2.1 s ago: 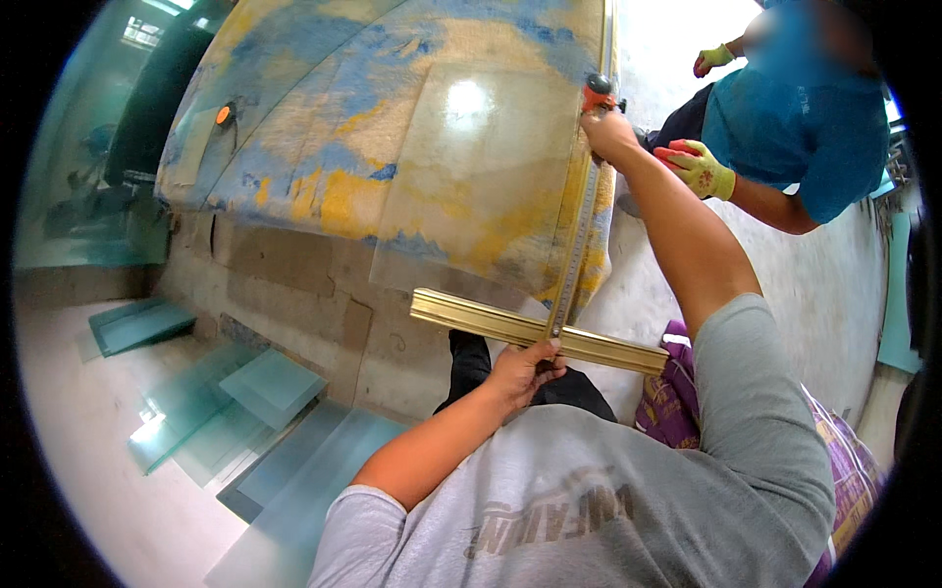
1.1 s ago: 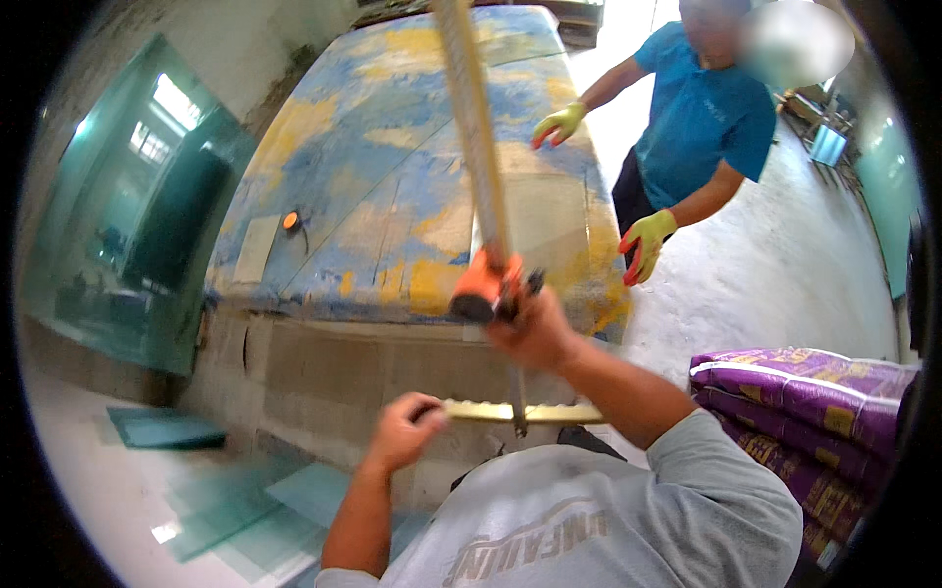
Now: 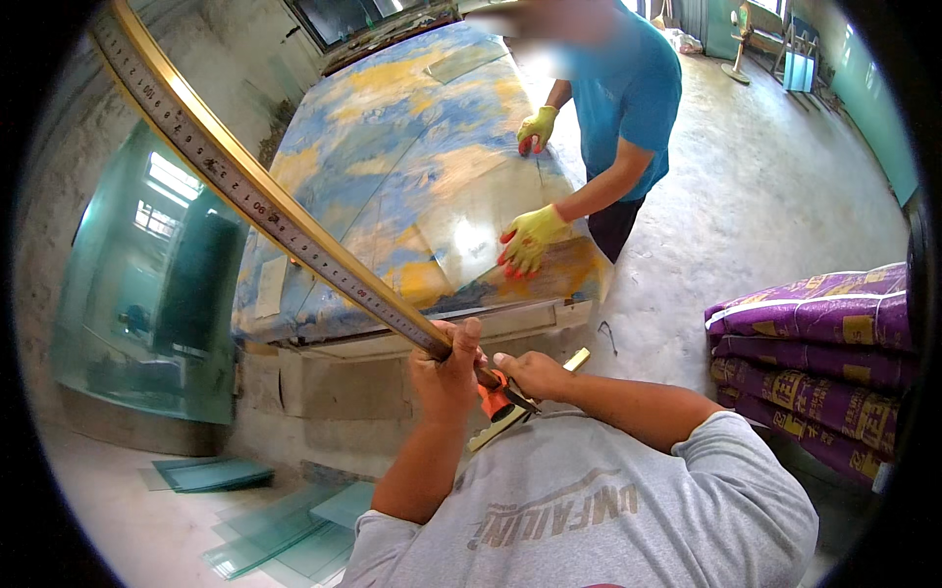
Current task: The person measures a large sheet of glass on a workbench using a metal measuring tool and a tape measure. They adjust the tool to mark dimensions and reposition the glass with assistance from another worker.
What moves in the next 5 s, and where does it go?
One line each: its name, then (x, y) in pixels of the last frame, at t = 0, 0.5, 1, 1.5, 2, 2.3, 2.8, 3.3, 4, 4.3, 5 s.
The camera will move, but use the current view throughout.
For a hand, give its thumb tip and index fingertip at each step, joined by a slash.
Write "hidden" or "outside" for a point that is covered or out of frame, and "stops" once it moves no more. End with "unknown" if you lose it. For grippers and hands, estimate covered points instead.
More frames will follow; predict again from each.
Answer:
gold T-square glass cutter with orange head: (386, 304) (829, 373) (896, 335) (777, 409) (786, 419) (777, 422) (742, 440) stops
left hand: (471, 322)/(459, 336) (550, 325)/(535, 337) (585, 362)/(564, 320) (518, 413)/(507, 406) (527, 420)/(514, 415) (492, 439)/(481, 441) (460, 443)/(458, 449) (401, 478)/(406, 484) (359, 429)/(364, 439) (341, 401)/(345, 410) (282, 322)/(273, 310)
right hand: (498, 357)/(516, 385) (549, 372)/(535, 348) (642, 347)/(654, 334) (801, 396)/(797, 400) (810, 404)/(805, 415) (778, 413)/(773, 424) (592, 389)/(596, 389) (509, 373)/(514, 373) (238, 291)/(235, 301) (283, 306)/(293, 301) (380, 315)/(397, 282)

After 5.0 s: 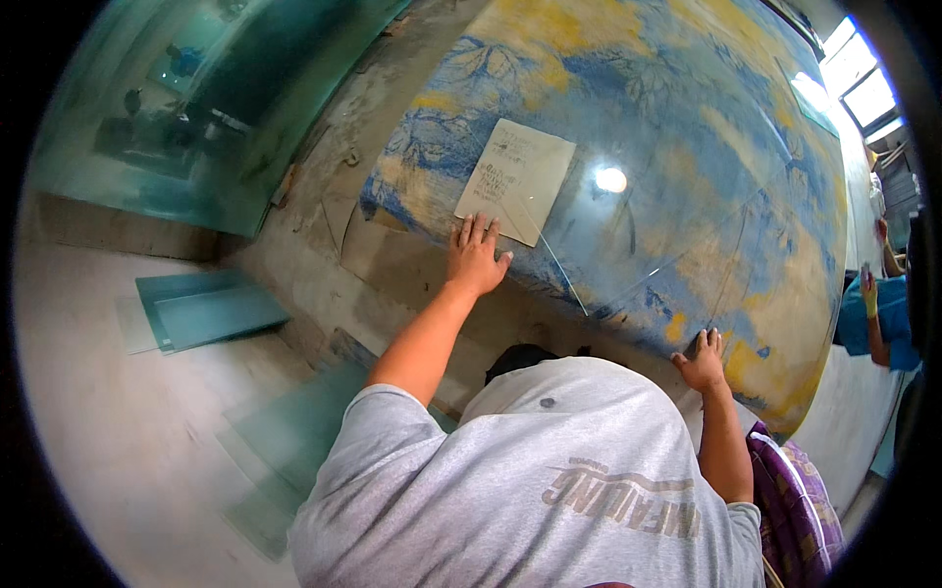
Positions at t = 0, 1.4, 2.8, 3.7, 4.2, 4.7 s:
large clear glass sheet: (662, 198) (661, 207) (734, 274) (733, 246) stops
left hand: (507, 254)/(494, 219) (536, 215)/(539, 225) (659, 393)/(661, 396) (618, 332)/(618, 340) (621, 260)/(611, 252) (605, 196)/(609, 171)
right hand: (676, 358)/(707, 331) (682, 356)/(707, 333) (736, 395)/(723, 406) (748, 380)/(740, 395) (721, 451)/(711, 453) (671, 461)/(668, 466)

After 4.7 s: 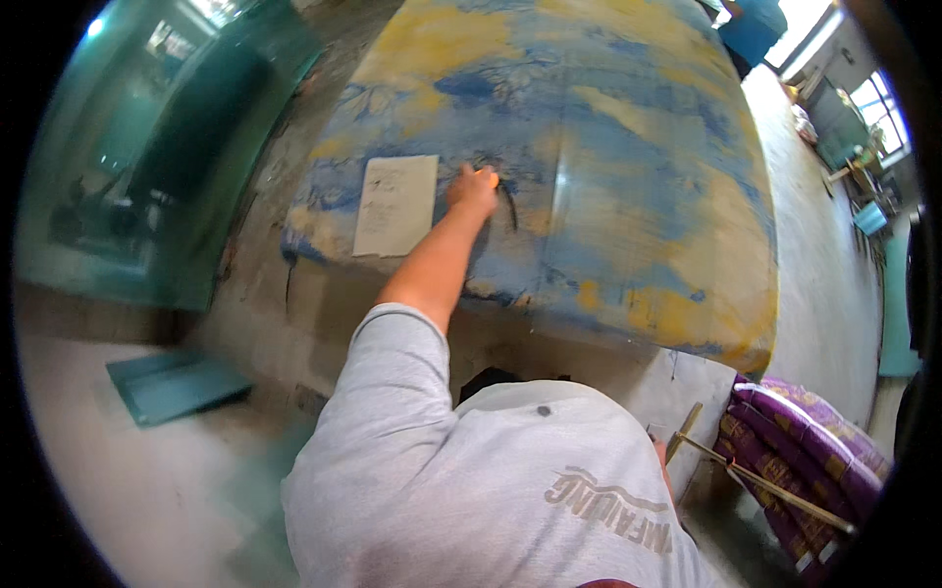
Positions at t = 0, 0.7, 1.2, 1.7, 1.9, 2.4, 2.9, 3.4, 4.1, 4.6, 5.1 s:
orange and black tape measure: (490, 179) (552, 320) (589, 359) (716, 341) (733, 346) (732, 347) (728, 348) (734, 356) (624, 363) (450, 404) (414, 432)
left hand: (487, 196)/(487, 172) (554, 303)/(557, 312) (571, 369)/(579, 348) (494, 296)/(489, 289) (506, 301)/(501, 296) (512, 316)/(502, 305) (515, 317)/(496, 305) (541, 314)/(514, 298) (472, 437)/(463, 444) (419, 476)/(421, 480) (483, 482)/(487, 487)
right hand: (642, 432)/(641, 438) (618, 378)/(618, 357) (586, 356)/(581, 334) (705, 338)/(710, 338) (721, 346)/(726, 345) (720, 347)/(725, 345) (717, 348)/(724, 343) (722, 349)/(724, 345) (619, 351)/(621, 353) (452, 397)/(461, 393) (403, 428)/(415, 421)

